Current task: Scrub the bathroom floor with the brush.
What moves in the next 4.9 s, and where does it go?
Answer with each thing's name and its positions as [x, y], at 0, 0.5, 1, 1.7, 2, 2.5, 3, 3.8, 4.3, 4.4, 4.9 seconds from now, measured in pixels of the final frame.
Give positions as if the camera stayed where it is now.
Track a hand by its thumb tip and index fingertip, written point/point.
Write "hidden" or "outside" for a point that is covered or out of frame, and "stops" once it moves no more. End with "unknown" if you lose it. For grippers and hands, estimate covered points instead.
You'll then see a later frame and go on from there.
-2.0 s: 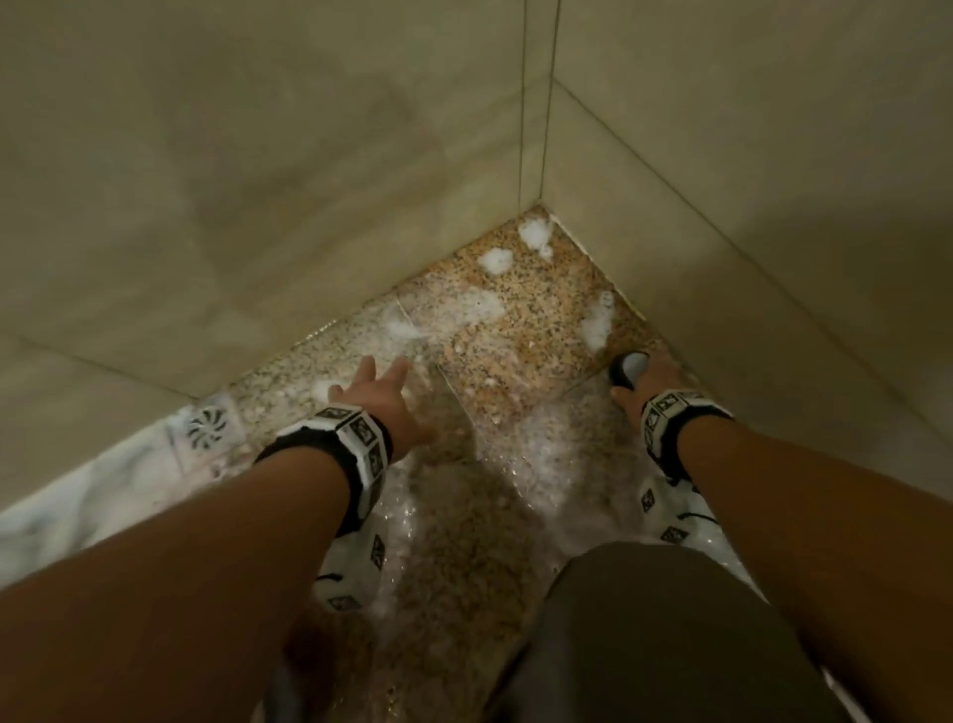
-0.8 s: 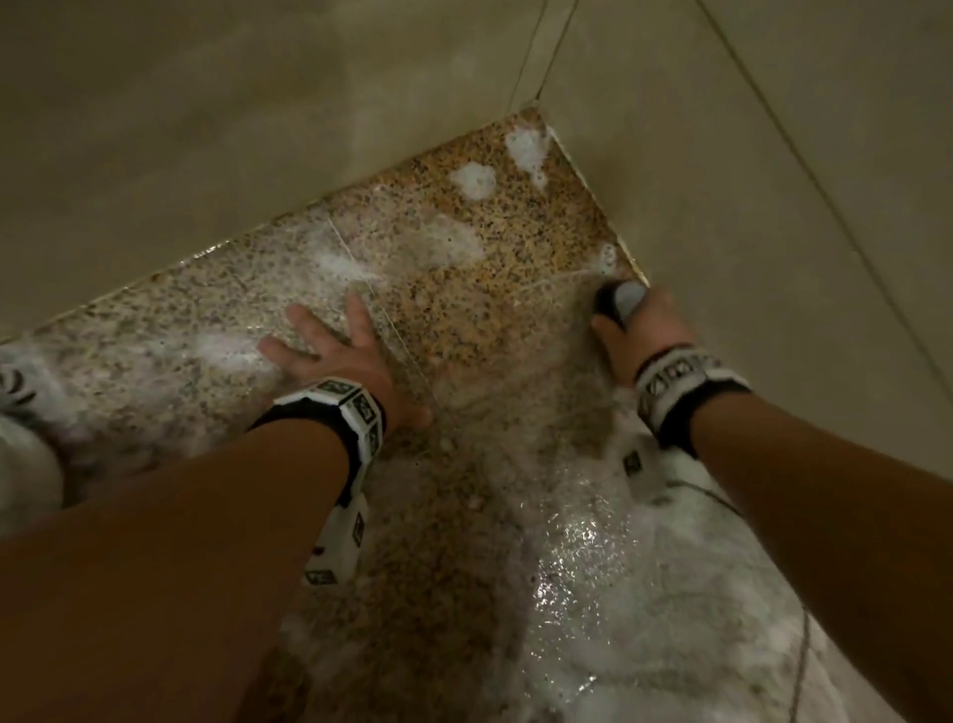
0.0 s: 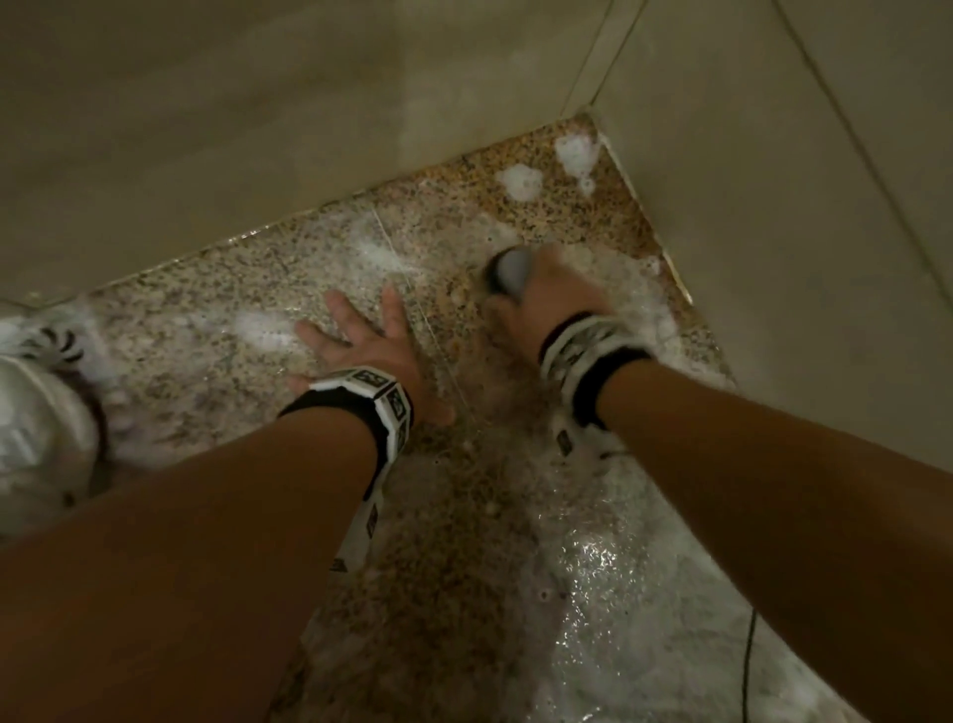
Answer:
dark blue and grey scrub brush: [509, 276] [540, 251] [639, 272] [407, 241] [466, 216] [432, 210] [569, 166] [421, 185] [474, 161] [414, 191] [405, 188]
left hand: [458, 412]/[384, 287] [460, 413]/[389, 289] [461, 410]/[385, 289] [461, 410]/[356, 297] [380, 376]/[264, 274] [375, 366]/[242, 276] [376, 366]/[242, 276] stops
right hand: [491, 296]/[539, 253] [514, 272]/[567, 231] [614, 284]/[670, 268] [399, 258]/[439, 216] [449, 236]/[496, 196] [421, 233]/[462, 186] [544, 182]/[600, 151] [404, 212]/[433, 145] [449, 162]/[483, 168] [390, 201]/[431, 198] [380, 207]/[415, 193]

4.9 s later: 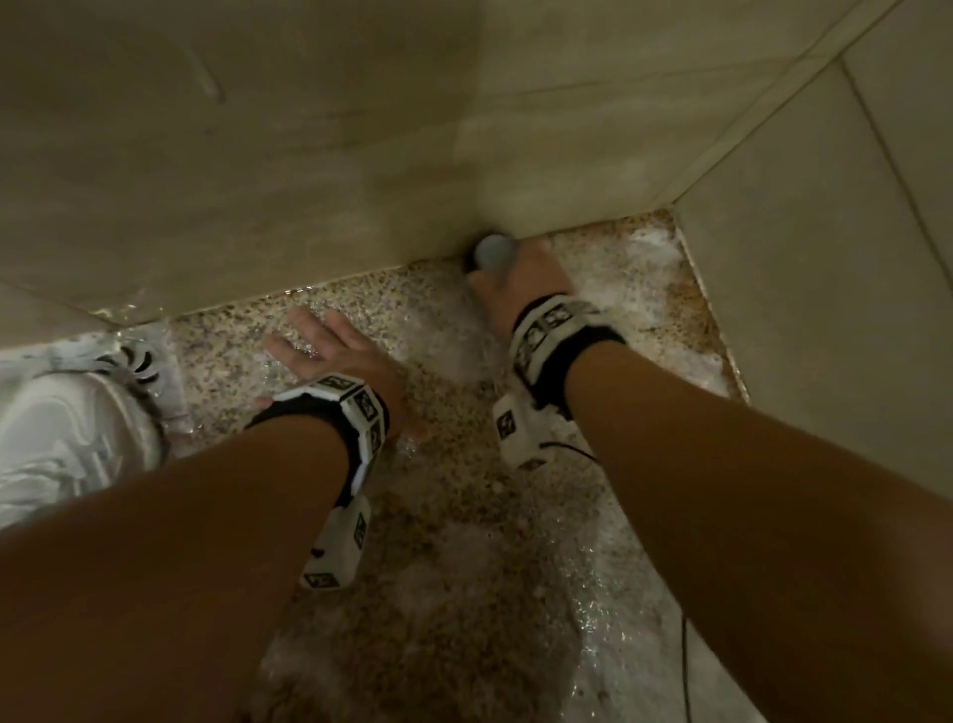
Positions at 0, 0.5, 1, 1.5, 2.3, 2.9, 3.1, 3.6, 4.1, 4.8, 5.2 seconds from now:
dark blue and grey scrub brush: [493, 258] [686, 247] [667, 217] [640, 231] [710, 332] [683, 272] [664, 224] [690, 280] [722, 369] [763, 462] [679, 409]
left hand: [440, 424]/[319, 315] [444, 421]/[317, 316] [448, 416]/[313, 315] [441, 424]/[315, 315] [453, 430]/[320, 310] [520, 433]/[435, 305] [523, 425]/[437, 300] [524, 431]/[437, 302] [528, 432]/[443, 296] [550, 455]/[519, 326] [546, 493]/[510, 352]
right hand: [468, 274]/[498, 262] [677, 260]/[682, 243] [662, 230]/[674, 222] [618, 236]/[649, 238] [690, 340]/[727, 342] [671, 287]/[706, 275] [654, 242]/[693, 220] [680, 303]/[717, 278] [708, 384]/[753, 364] [750, 484]/[791, 463] [670, 426]/[707, 404]

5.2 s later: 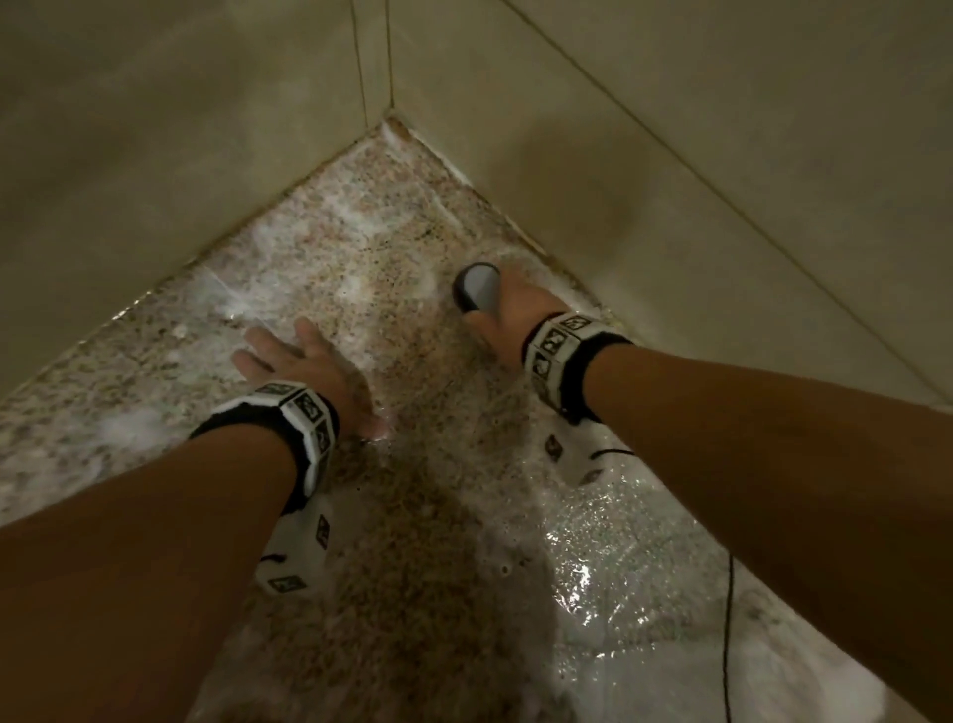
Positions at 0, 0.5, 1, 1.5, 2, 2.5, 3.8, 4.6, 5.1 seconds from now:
dark blue and grey scrub brush: [478, 291] [542, 278] [649, 366] [634, 355] [496, 278] [451, 212] [385, 120] [231, 248] [300, 209]
left hand: [390, 426]/[294, 320] [389, 427]/[295, 322] [437, 406]/[345, 299] [435, 399]/[349, 298] [339, 384]/[241, 292] [327, 373]/[203, 286] [335, 370]/[203, 286] [286, 400]/[109, 375] [288, 397]/[110, 374]
right hand: [472, 308]/[504, 274] [544, 305]/[570, 259] [656, 389]/[677, 365] [625, 376]/[662, 350] [476, 300]/[505, 276] [432, 226]/[466, 203] [383, 134]/[400, 103] [230, 267]/[239, 213] [292, 228]/[314, 191]

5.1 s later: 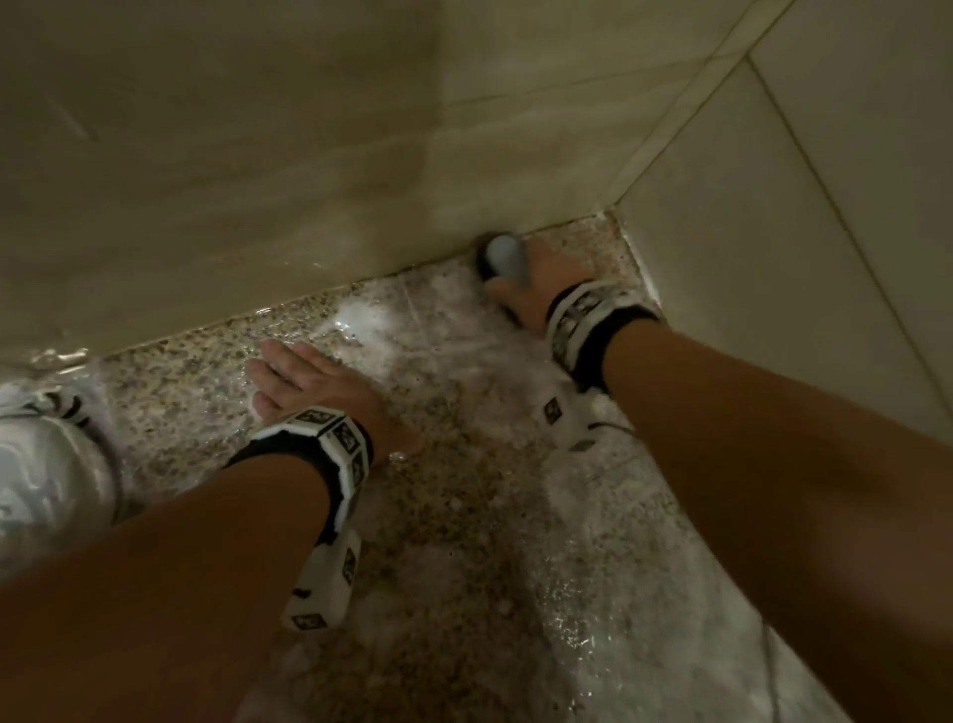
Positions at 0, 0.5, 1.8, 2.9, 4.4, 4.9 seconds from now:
dark blue and grey scrub brush: [502, 264] [652, 310] [406, 339] [353, 321] [441, 373] [566, 445]
left hand: [423, 434]/[286, 347] [428, 433]/[283, 346] [147, 614]/outside [151, 599]/outside [182, 572]/[29, 561] [146, 598]/outside
right hand: [491, 280]/[518, 251] [638, 329]/[666, 307] [381, 355]/[448, 313] [319, 329]/[364, 327] [401, 387]/[457, 370] [536, 455]/[556, 454]

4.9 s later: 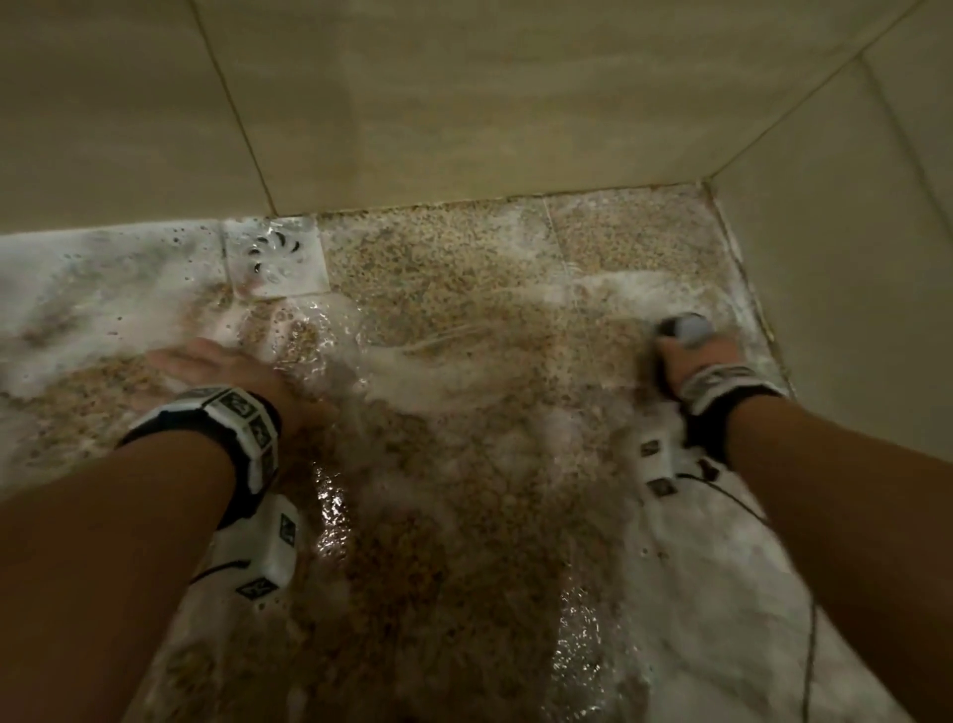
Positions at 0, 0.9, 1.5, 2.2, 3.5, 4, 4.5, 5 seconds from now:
dark blue and grey scrub brush: [682, 337] [164, 318] [185, 398] [432, 291] [467, 288] [511, 346] [547, 359] [707, 312]
left hand: [340, 402]/[216, 344] outside outside [166, 379]/[164, 377] [277, 308]/[247, 255] [200, 374]/[166, 315] [37, 459]/outside unknown
right hand: [657, 341]/[668, 348] [165, 342]/[194, 315] [185, 424]/[208, 354] [410, 291]/[454, 277] [458, 277]/[471, 296] [496, 331]/[533, 344] [532, 382]/[578, 368] [680, 377]/[716, 367]

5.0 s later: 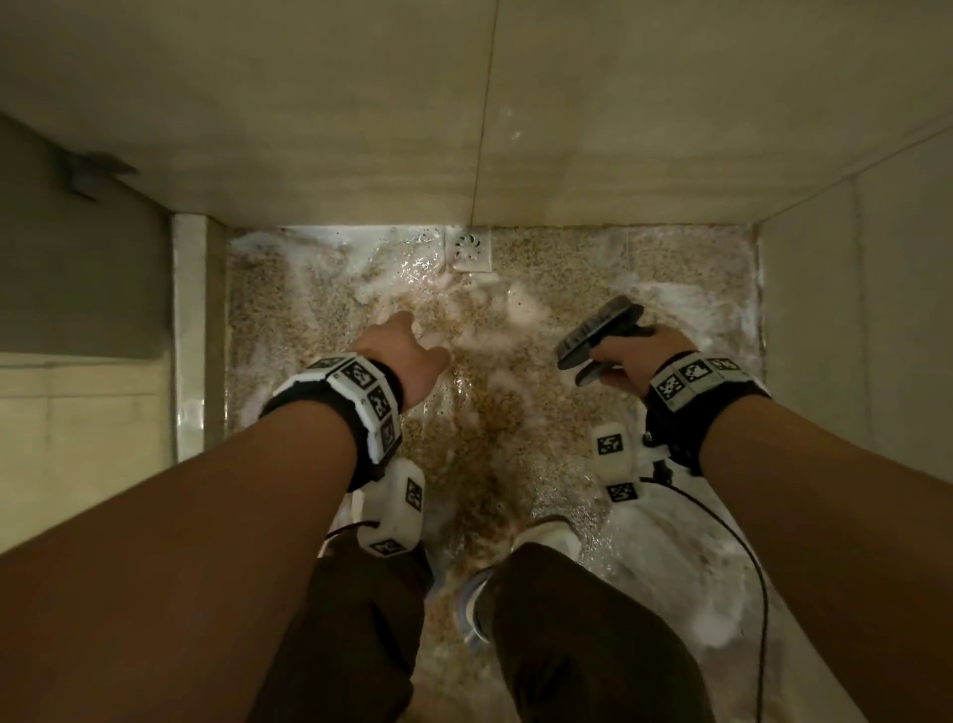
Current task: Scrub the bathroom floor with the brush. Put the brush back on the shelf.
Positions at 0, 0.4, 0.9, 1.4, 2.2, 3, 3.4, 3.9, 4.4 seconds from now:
dark blue and grey scrub brush: [602, 337] [664, 325] [845, 290] outside hidden hidden hidden hidden hidden
left hand: [445, 343]/[403, 306] [456, 347]/[404, 299] [546, 283]/[466, 216] unknown
right hand: [586, 349]/[607, 349] [653, 335]/[674, 337] [838, 292]/[853, 301] outside unknown

